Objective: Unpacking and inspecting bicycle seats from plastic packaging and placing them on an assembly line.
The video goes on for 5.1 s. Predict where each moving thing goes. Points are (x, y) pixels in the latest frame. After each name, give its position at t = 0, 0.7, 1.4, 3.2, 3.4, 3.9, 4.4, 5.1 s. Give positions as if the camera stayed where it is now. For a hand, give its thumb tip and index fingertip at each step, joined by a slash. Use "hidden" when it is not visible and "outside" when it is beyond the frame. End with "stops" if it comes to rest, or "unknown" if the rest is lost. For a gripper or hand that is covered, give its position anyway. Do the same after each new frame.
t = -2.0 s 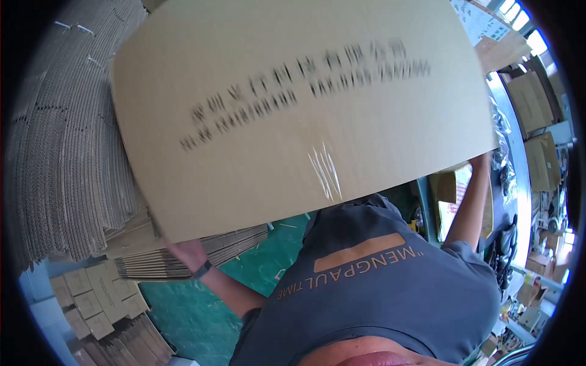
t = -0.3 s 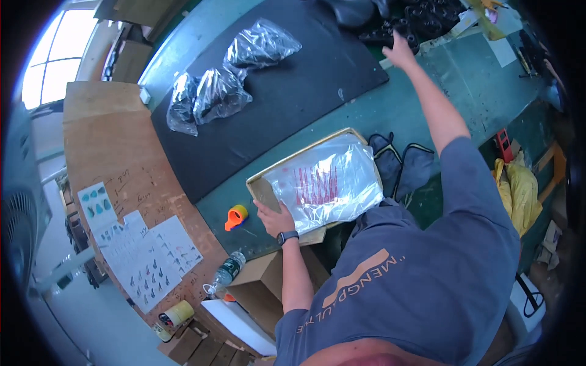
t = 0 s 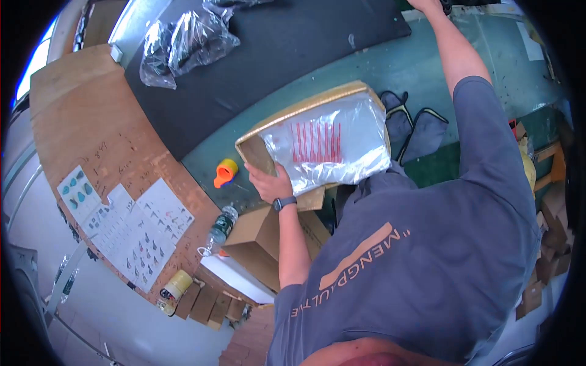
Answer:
black bicycle seat: (443, 5) (410, 85) (399, 76) (397, 100) (397, 96) (400, 111) (394, 113) (400, 90)
clear plastic bag: hidden hidden hidden (316, 124) (316, 124) (325, 133) (314, 136) (333, 146)
left hand: (276, 164)/(244, 163) (278, 157)/(245, 156) (282, 163)/(268, 155) (349, 119)/(349, 121) (350, 112)/(351, 118) (338, 143)/(340, 147) (347, 165)/(348, 162) (266, 175)/(270, 172)
right hand: outside (436, 127)/(424, 124) (408, 135)/(418, 122) (428, 150)/(421, 152) (413, 140)/(405, 143) (406, 188)/(402, 171) (392, 196)/(386, 169) (393, 206)/(382, 174)

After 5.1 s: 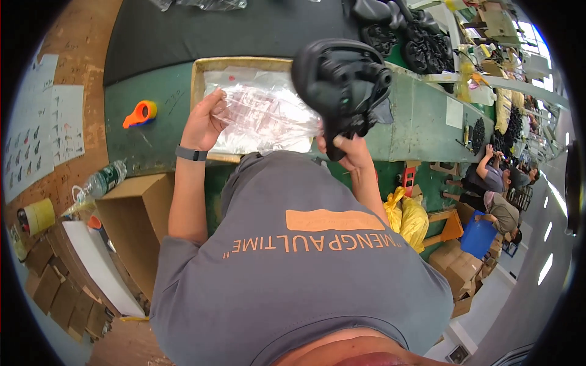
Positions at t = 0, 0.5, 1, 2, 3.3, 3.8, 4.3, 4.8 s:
black bicycle seat: (341, 87) (295, 53) (124, 24) stops
black bicycle seat: hidden (381, 22) (378, 41) (341, 142) (263, 11) (206, 19) stops
black bicycle seat: hidden outside outside outside outside outside (334, 120) (329, 141)
clear plastic bag: (266, 114) (290, 50) (124, 24) stops
clear plastic bag: hidden hidden hidden (254, 112) (260, 10) (206, 21) stops
left hand: (216, 88)/(222, 87) (259, 3)/(262, 4) (273, 72)/(271, 70) (295, 115)/(292, 116) (257, 27)/(264, 30) (292, 85)/(298, 78) (287, 115)/(284, 112) (292, 120)/(289, 121)
right hand: (335, 139)/(327, 116) (365, 61)/(351, 58) (401, 42)/(388, 35) (330, 161)/(345, 157) (323, 63)/(321, 49) (349, 3)/(370, 10) (347, 137)/(359, 144) (326, 118)/(347, 106)

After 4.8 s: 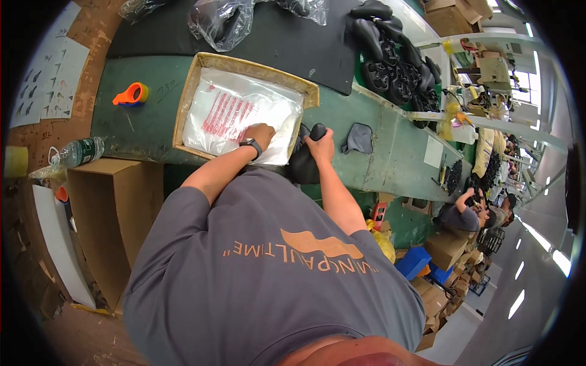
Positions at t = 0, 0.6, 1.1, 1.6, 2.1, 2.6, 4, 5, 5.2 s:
black bicycle seat: (307, 157) (310, 182) (266, 140) (302, 84) (245, 19) stops
black bicycle seat: (376, 75) (376, 75) (376, 75) (376, 75) (376, 75) (367, 74) (319, 154) (306, 104) (326, 63)
clear plastic bag: (240, 115) (236, 115) (240, 115) (304, 89) (245, 20) stops
clear plastic bag: hidden hidden hidden hidden hidden (237, 124) (241, 117) (302, 96) (313, 80)
left hand: (274, 133)/(270, 135) (266, 128)/(268, 129) (267, 122)/(267, 119) (272, 124)/(279, 123) (257, 42)/(249, 38) (262, 139)/(257, 136) (268, 126)/(266, 127) (283, 158)/(271, 156) (285, 105)/(280, 91)
right hand: (306, 137)/(329, 129) (306, 193)/(303, 198) (271, 164)/(284, 138) (307, 133)/(312, 119) (361, 92)/(360, 88) (388, 74)/(377, 68) (306, 181)/(303, 168) (297, 140)/(301, 127) (291, 116)/(309, 104)

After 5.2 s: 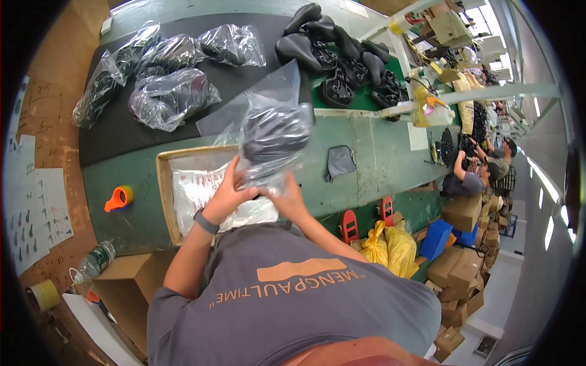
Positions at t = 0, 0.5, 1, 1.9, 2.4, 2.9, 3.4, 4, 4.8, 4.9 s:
black bicycle seat: (275, 135) (169, 78) (177, 77) stops
black bicycle seat: (337, 91) (337, 91) (334, 93) (314, 178) (322, 185) (273, 209) (245, 217) (286, 201) (210, 112) (210, 112)
clear plastic bag: (273, 142) (169, 82) (178, 78) stops
clear plastic bag: hidden (253, 73) (253, 73) (248, 109) (211, 201) (230, 249) (237, 274) (229, 234) (206, 115) (206, 115)
left hand: (253, 185)/(246, 166) (176, 116)/(174, 113) (251, 176)/(258, 167) (230, 103)/(227, 105) (229, 218)/(228, 212) (250, 235)/(254, 235) (247, 251)/(251, 249) (199, 215)/(207, 211) (198, 160)/(197, 155) (225, 177)/(224, 175)
right hand: (264, 187)/(276, 167) (299, 124)/(292, 123) (343, 75)/(331, 81) (298, 202)/(330, 188) (329, 216)/(310, 200) (282, 256)/(276, 237) (261, 262)/(257, 244) (288, 257)/(289, 225) (318, 93)/(331, 78) (317, 74)/(331, 59)

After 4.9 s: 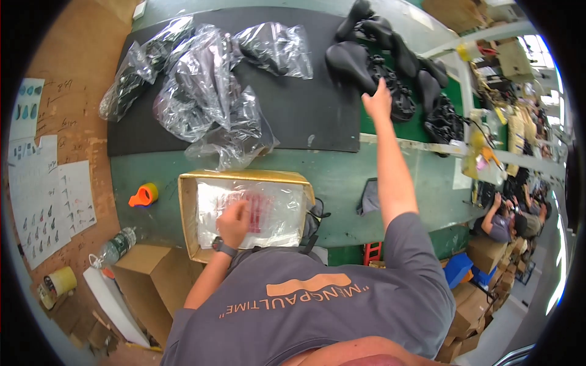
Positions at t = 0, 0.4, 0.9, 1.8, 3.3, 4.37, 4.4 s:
black bicycle seat: (352, 64) (345, 82) (343, 232) (285, 249) (247, 139) stops
black bicycle seat: (402, 103) (402, 103) (402, 103) (402, 103) (402, 103) (356, 202) (352, 210)
clear plastic bag: hidden (248, 212) (248, 209) (270, 271) (250, 141) stops
left hand: (247, 207)/(246, 204) (278, 226)/(282, 202) (283, 216)/(285, 206) (272, 262)/(274, 260) (243, 158)/(222, 147) (225, 162)/(217, 153) (229, 166)/(221, 156)
right hand: (366, 94)/(384, 77) (340, 109)/(364, 96) (352, 243)/(336, 245) (289, 278)/(283, 259) (347, 208)/(354, 187) (373, 215)/(357, 210) (369, 224)/(351, 219)

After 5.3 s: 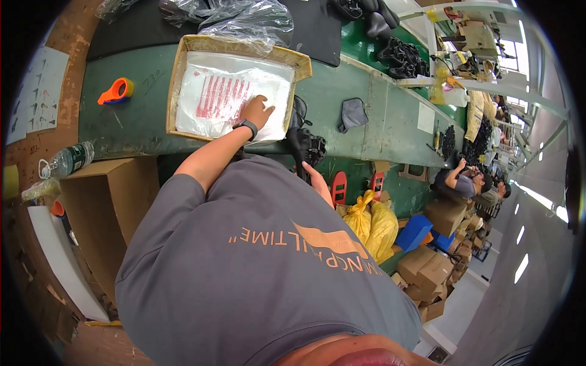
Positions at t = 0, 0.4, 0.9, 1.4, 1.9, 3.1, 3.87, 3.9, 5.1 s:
black bicycle seat: (305, 148) (310, 139) (277, 109) (270, 104) (293, 115) outside outside outside hidden
black bicycle seat: (378, 25) (378, 25) (378, 25) (378, 25) (378, 25) (378, 25) (354, 40) (351, 41) (316, 140)
clear plastic bag: (233, 97) (231, 97) (246, 141) (240, 145) (254, 138) outside (235, 2) (232, 1) hidden
left hand: (272, 106)/(266, 101) (264, 112)/(260, 112) (259, 138)/(259, 139) (225, 128)/(235, 127) (239, 100)/(247, 105) (228, 25)/(223, 15) (225, 25)/(222, 23) (223, 26)/(220, 23) (272, 113)/(265, 110)
right hand: (306, 162)/(299, 166) (308, 150)/(298, 155) (272, 133)/(272, 127) (273, 150)/(278, 125) (292, 164)/(300, 128) (351, 55)/(357, 54) (341, 53)/(359, 46) (334, 56)/(352, 52) (313, 155)/(296, 154)

